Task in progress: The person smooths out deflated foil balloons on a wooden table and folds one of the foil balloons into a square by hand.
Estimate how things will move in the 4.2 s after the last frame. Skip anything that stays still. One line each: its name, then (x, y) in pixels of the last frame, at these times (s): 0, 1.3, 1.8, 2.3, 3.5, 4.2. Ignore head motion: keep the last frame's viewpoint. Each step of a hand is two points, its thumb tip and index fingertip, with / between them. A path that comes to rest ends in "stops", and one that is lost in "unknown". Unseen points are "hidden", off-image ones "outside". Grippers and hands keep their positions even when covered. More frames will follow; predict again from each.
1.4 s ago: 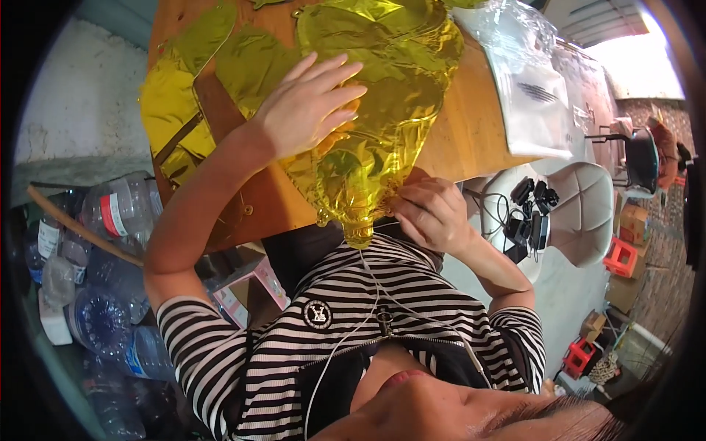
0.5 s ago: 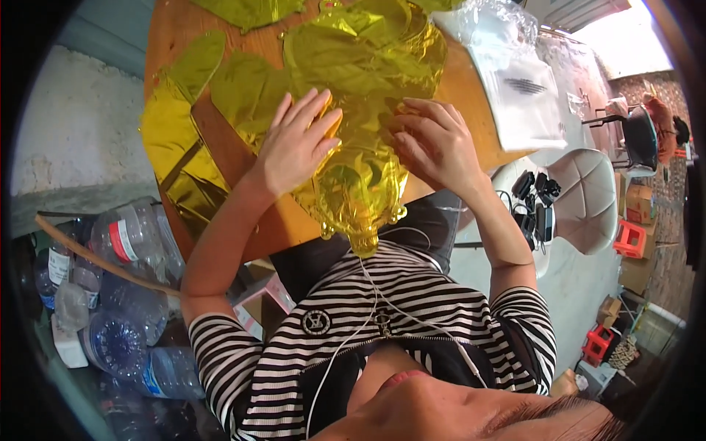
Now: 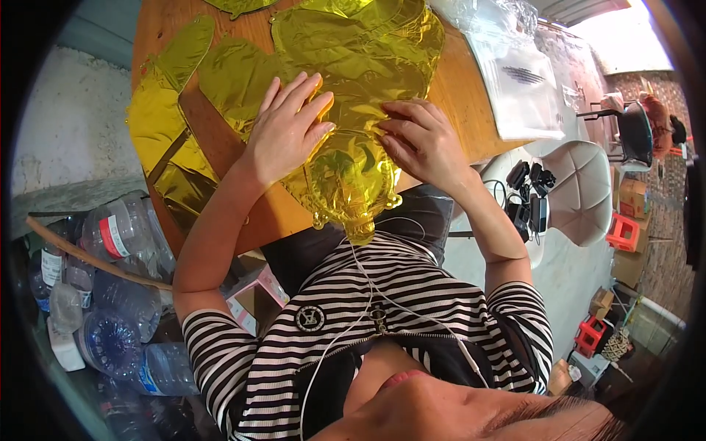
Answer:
large gold foil balloon: (347, 105) (332, 97) stops
left hand: (325, 124)/(326, 93) (239, 101)/(222, 90) (212, 77)/(195, 93) (221, 74)/(203, 95) stops
right hand: (387, 138)/(385, 124) (336, 89)/(327, 74) (325, 114)/(309, 100) (323, 121)/(316, 110) (322, 167)/(304, 166) (322, 167)/(304, 159)

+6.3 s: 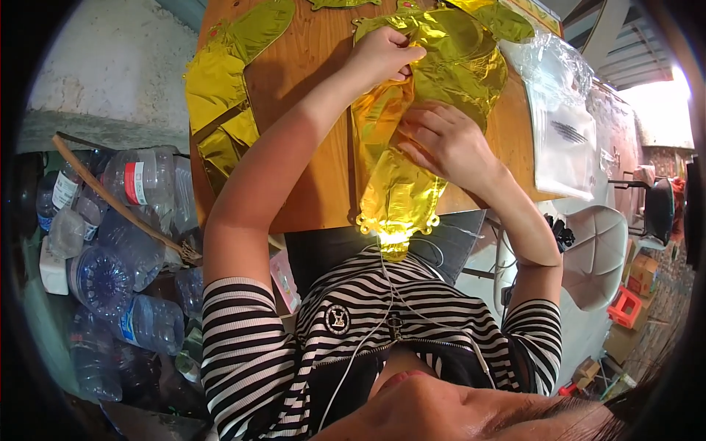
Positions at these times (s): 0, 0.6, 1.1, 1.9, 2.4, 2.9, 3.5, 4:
left hand: (428, 51)/(409, 48) (349, 110)/(356, 84) (355, 145)/(365, 112) (365, 160)/(378, 125) (362, 118)/(368, 87) stops
right hand: (403, 153)/(407, 133) (390, 185)/(373, 169) (410, 197)/(409, 168) (398, 139)/(395, 108) (401, 137)/(399, 109) (387, 176)/(386, 146) (393, 98)/(387, 68) (379, 212)/(368, 174)

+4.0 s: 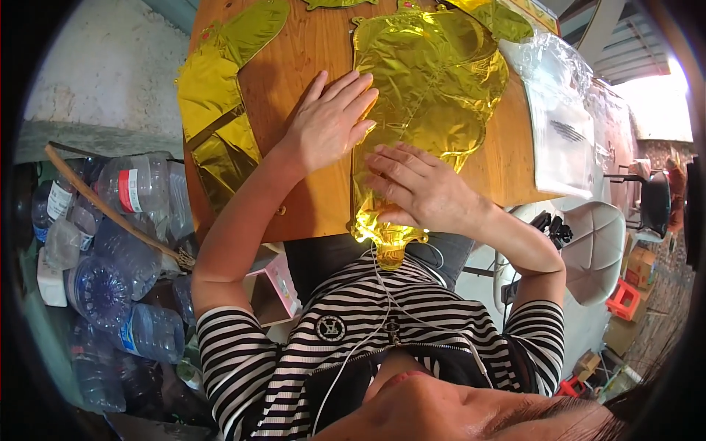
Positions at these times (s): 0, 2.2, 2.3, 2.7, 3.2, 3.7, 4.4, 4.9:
large gold foil balloon: (410, 123) (420, 123) (421, 123) (427, 123) (413, 120) (403, 123) (397, 126) (406, 121)
left hand: (365, 123)/(372, 90) (401, 104)/(413, 76) (400, 104)/(412, 76) (403, 105)/(416, 78) (397, 103)/(409, 75) (387, 103)/(388, 92) (389, 102)/(402, 83) (391, 96)/(405, 82)
right hand: (382, 216)/(370, 178) (481, 77)/(482, 81) (479, 74)/(480, 78) (481, 65)/(477, 69) (476, 49)/(460, 38) (453, 44)/(424, 22) (395, 104)/(408, 61) (434, 98)/(442, 62)

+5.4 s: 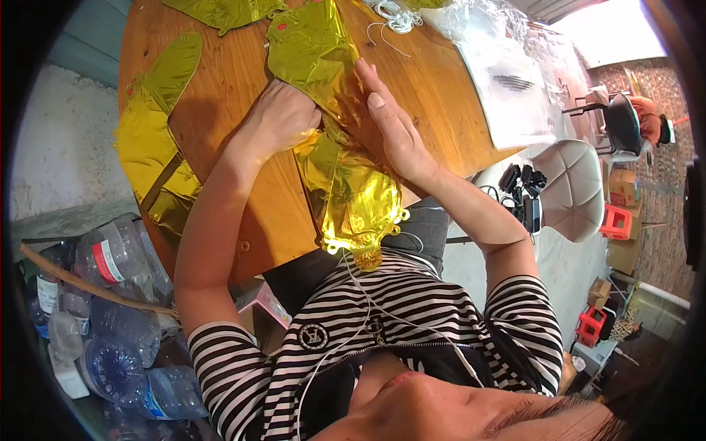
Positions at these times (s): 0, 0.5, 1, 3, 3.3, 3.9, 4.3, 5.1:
left hand: (313, 103)/(320, 88) (319, 103)/(323, 86) (320, 104)/(324, 87) (314, 113)/(316, 83) (318, 114)/(321, 83) stops
right hand: (371, 98)/(357, 66) (388, 126)/(374, 94) (366, 147)/(358, 111) (362, 151)/(354, 122) (365, 146)/(357, 118) (343, 78)/(336, 46) (335, 23)/(328, 12) (319, 76)/(312, 51)

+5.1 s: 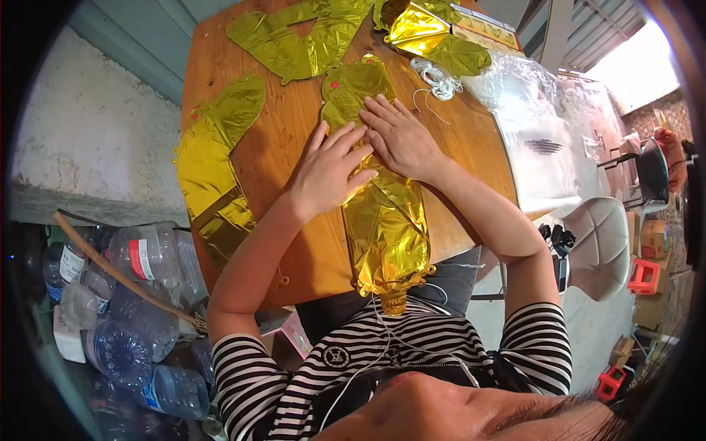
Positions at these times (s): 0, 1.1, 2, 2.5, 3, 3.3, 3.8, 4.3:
left hand: (370, 171)/(367, 145) (325, 109)/(311, 119) (359, 133)/(357, 117) (348, 119)/(336, 118) (342, 130)/(342, 118) (347, 138)/(345, 123) (347, 139)/(351, 118) (346, 137)/(354, 117)
right hand: (370, 136)/(365, 111) (394, 135)/(389, 105) (384, 149)/(374, 112) unknown

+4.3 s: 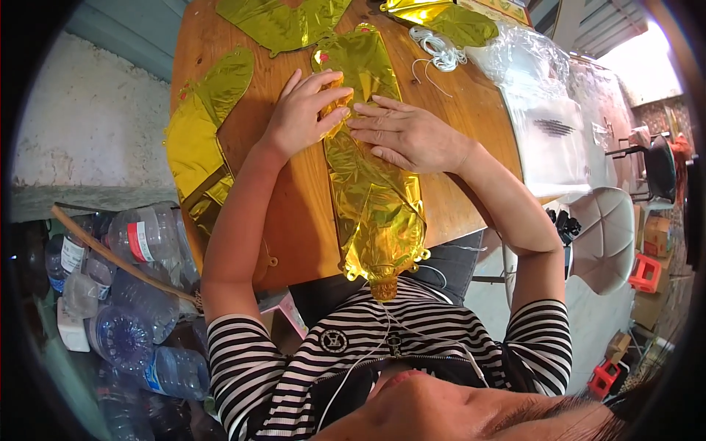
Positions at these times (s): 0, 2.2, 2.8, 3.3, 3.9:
left hand: (339, 110)/(348, 89) (339, 96)/(340, 79) (321, 94)/(304, 87) (323, 94)/(307, 85) (319, 83)/(310, 71)
right hand: (375, 154)/(354, 132) (429, 250)/(397, 230) (359, 72)/(364, 53) (351, 68)/(358, 59) (341, 62)/(353, 54)

